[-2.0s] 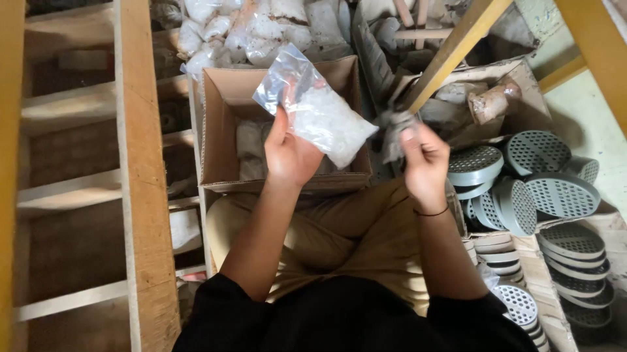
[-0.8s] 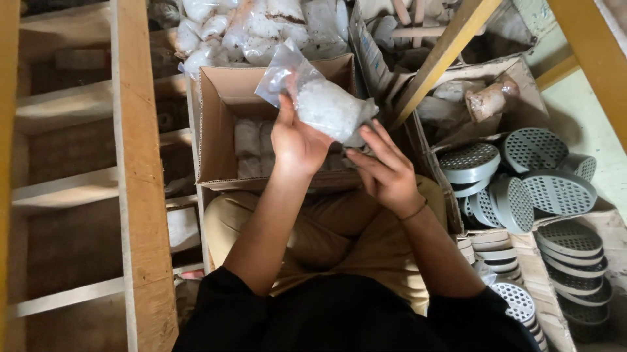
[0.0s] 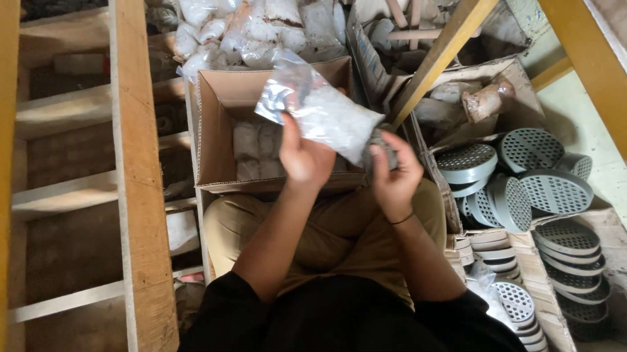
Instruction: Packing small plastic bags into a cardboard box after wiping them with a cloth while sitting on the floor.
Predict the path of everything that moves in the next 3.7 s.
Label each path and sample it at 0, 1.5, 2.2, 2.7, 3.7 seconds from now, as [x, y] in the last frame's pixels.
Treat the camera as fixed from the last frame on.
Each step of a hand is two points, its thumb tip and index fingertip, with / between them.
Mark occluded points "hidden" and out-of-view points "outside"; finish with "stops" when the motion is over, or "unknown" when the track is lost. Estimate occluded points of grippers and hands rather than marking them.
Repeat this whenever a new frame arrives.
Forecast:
clear plastic bag of white pieces: [321, 110] [332, 136] [316, 165] [324, 136] [253, 129]
gray wiping cloth: [380, 152] [379, 150] [364, 164] [367, 148] [369, 124]
left hand: [281, 110]/[310, 82] [310, 120]/[324, 130] [295, 141]/[342, 110] [338, 172]/[323, 122] [265, 136]/[250, 131]
right hand: [374, 148]/[383, 133] [382, 169]/[367, 118] [335, 191]/[337, 167] [335, 163]/[346, 149] [362, 117]/[363, 108]

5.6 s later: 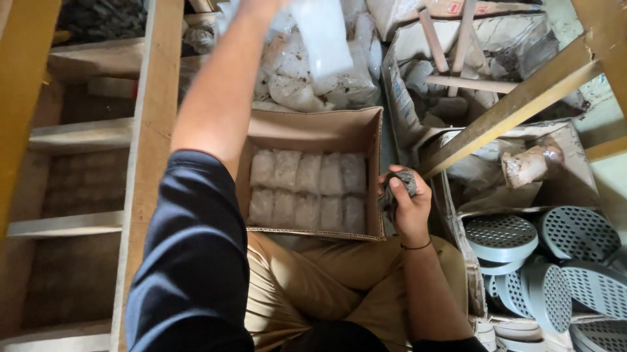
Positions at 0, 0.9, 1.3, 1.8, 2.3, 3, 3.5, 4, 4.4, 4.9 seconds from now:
clear plastic bag of white pieces: [321, 37] [310, 80] [308, 83] [305, 86] [304, 82] [298, 80] [304, 75] [304, 51] [336, 51] [314, 122]
gray wiping cloth: [397, 189] [346, 67] [332, 39] [318, 48] [315, 45] [305, 58] [323, 46] [340, 86] [362, 97] [417, 169]
left hand: [278, 5]/[283, 9] [297, 59]/[292, 60] [293, 59]/[291, 61] [289, 59]/[287, 62] [285, 57]/[284, 62] [281, 58]/[281, 59] [296, 54]/[294, 59] outside [328, 65]/[286, 36] [305, 120]/[323, 119]
right hand: [393, 180]/[391, 172] [326, 72]/[335, 78] [313, 60]/[320, 33] [306, 67]/[310, 24] [293, 63]/[304, 35] [290, 81]/[291, 77] [303, 68]/[312, 12] [320, 100]/[316, 78] [341, 95]/[351, 84] [438, 151]/[446, 134]

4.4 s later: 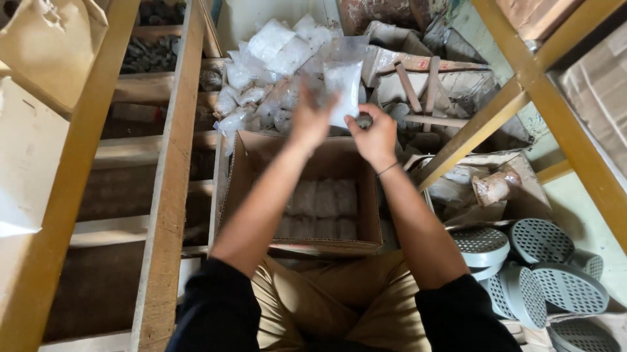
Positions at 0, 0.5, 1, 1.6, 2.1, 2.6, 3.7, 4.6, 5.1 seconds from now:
clear plastic bag of white pieces: [343, 85] [326, 139] [338, 171] [374, 175] [339, 184] [334, 186] [340, 201] [349, 138] [343, 149]
gray wiping cloth: [363, 121] [414, 173] [406, 209] [431, 207] [361, 198] [357, 194] [406, 229] [352, 166] [342, 185]
left hand: [341, 92]/[306, 72] [321, 136]/[332, 137] [352, 175]/[349, 169] [376, 169]/[378, 166] [342, 182]/[350, 175] [331, 181]/[336, 176] [332, 196]/[336, 190] [337, 131]/[344, 130] [310, 133]/[338, 128]
right hand: [347, 119]/[355, 111] [429, 157]/[435, 145] [403, 208]/[413, 197] [419, 208]/[431, 204] [362, 199]/[364, 183] [356, 197]/[358, 183] [403, 222]/[408, 212] [352, 174]/[354, 164] [344, 192]/[343, 180]

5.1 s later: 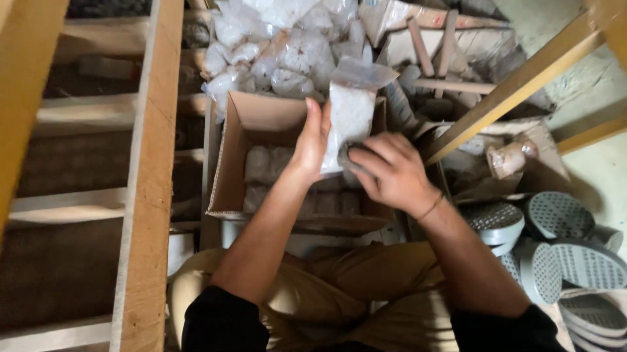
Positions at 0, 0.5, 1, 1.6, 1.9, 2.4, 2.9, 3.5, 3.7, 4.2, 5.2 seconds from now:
clear plastic bag of white pieces: [352, 112] [366, 122] [368, 137] [348, 115] [344, 113] [333, 114] [443, 177] [434, 177] [424, 163] [437, 159] [438, 178]
gray wiping cloth: [350, 156] [353, 157] [386, 140] [349, 163] [348, 151] [408, 133] [484, 176] [482, 158] [463, 178] [453, 154] [469, 154]
left hand: [313, 92]/[345, 88] [339, 106]/[367, 100] [352, 108]/[377, 100] [318, 99]/[352, 96] [311, 104]/[348, 92] [336, 100]/[355, 98] [443, 161]/[439, 157] [440, 160]/[439, 158] [432, 148]/[428, 146] [461, 126]/[455, 143] [438, 144]/[454, 168]
right hand: [351, 164]/[350, 150] [356, 164]/[350, 151] [382, 132]/[386, 120] [355, 165]/[344, 158] [352, 163]/[346, 152] [410, 130]/[414, 121] [478, 176]/[479, 169] [472, 160]/[477, 152] [456, 175]/[460, 166] [441, 169]/[441, 149] [460, 172]/[455, 158]

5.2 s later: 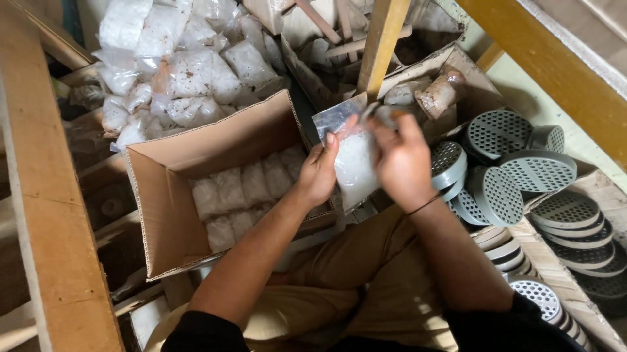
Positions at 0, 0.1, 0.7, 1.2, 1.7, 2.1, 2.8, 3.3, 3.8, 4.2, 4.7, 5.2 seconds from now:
clear plastic bag of white pieces: [352, 156] [353, 156] [342, 136] [344, 134] [340, 134] [351, 174] [350, 177] [352, 155] [347, 159] [345, 151] [344, 149] [348, 160]
gray wiping cloth: [382, 116] [401, 115] [358, 136] [336, 157] [343, 154] [357, 120] [358, 130] [389, 123] [370, 140] [392, 110] [399, 111] [391, 125]
left hand: [335, 124]/[365, 139] [331, 130]/[358, 123] [321, 123]/[357, 133] [319, 128]/[345, 121] [316, 128]/[336, 102] [342, 146]/[355, 120] [351, 164]/[351, 121] [340, 155]/[336, 110] [344, 162]/[350, 116] [335, 160]/[335, 107] [330, 157]/[327, 102] [343, 142]/[355, 119]
right hand: [381, 137]/[370, 125] [398, 132]/[392, 113] [355, 156]/[341, 138] [341, 166]/[327, 154] [348, 163]/[327, 159] [358, 134]/[340, 119] [359, 145]/[339, 135] [380, 146]/[360, 129] [373, 151]/[350, 136] [395, 124]/[378, 104] [398, 130]/[384, 114] [371, 134]/[379, 116]

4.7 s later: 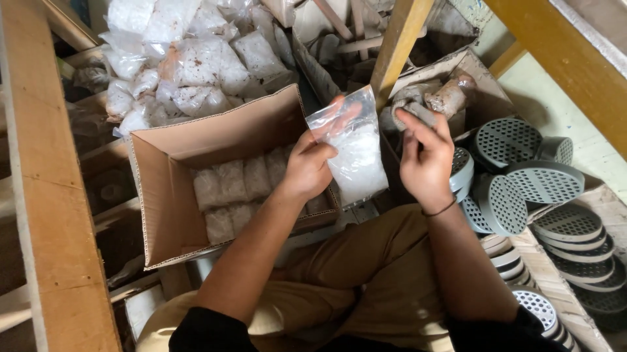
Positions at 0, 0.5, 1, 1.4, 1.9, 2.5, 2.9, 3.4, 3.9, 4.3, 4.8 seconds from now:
clear plastic bag of white pieces: [353, 149] [357, 161] [364, 187] [352, 185] [352, 180] [349, 195] [351, 198] [359, 195] [349, 166] [380, 130] [359, 122]
gray wiping cloth: [411, 113] [403, 127] [405, 131] [397, 129] [399, 121] [347, 160] [353, 163] [368, 143] [383, 160] [408, 154] [409, 147]
left hand: [337, 156]/[338, 100] [353, 141]/[367, 119] [367, 178]/[373, 135] [356, 178]/[364, 130] [344, 175]/[362, 125] [360, 179]/[363, 126] [353, 176]/[362, 125] [353, 177]/[371, 132] [336, 165]/[320, 97] [346, 148]/[318, 109] [354, 151]/[336, 114]
right hand: [409, 132]/[396, 116] [381, 135]/[391, 117] [388, 145]/[390, 119] [376, 142]/[374, 122] [386, 132]/[381, 115] [347, 172]/[334, 158] [349, 169]/[338, 163] [364, 155]/[352, 152] [360, 182]/[357, 156] [385, 140]/[389, 133] [438, 134]/[431, 120]

